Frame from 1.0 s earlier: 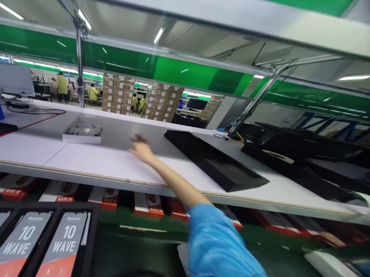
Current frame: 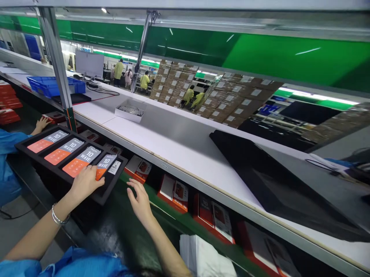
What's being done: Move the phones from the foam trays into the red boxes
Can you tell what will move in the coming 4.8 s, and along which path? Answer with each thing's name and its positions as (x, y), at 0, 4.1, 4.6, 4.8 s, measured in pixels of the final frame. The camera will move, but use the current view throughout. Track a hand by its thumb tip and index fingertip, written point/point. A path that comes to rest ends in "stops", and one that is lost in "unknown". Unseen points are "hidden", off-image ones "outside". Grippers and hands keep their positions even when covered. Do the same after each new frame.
left hand: (101, 177)/(96, 171) (154, 195)/(152, 190) unknown

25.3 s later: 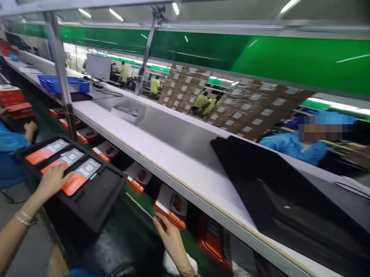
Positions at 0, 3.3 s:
left hand: (67, 172)/(62, 165) (157, 251)/(172, 245)
right hand: (155, 217)/(151, 212) (188, 235)/(183, 229)

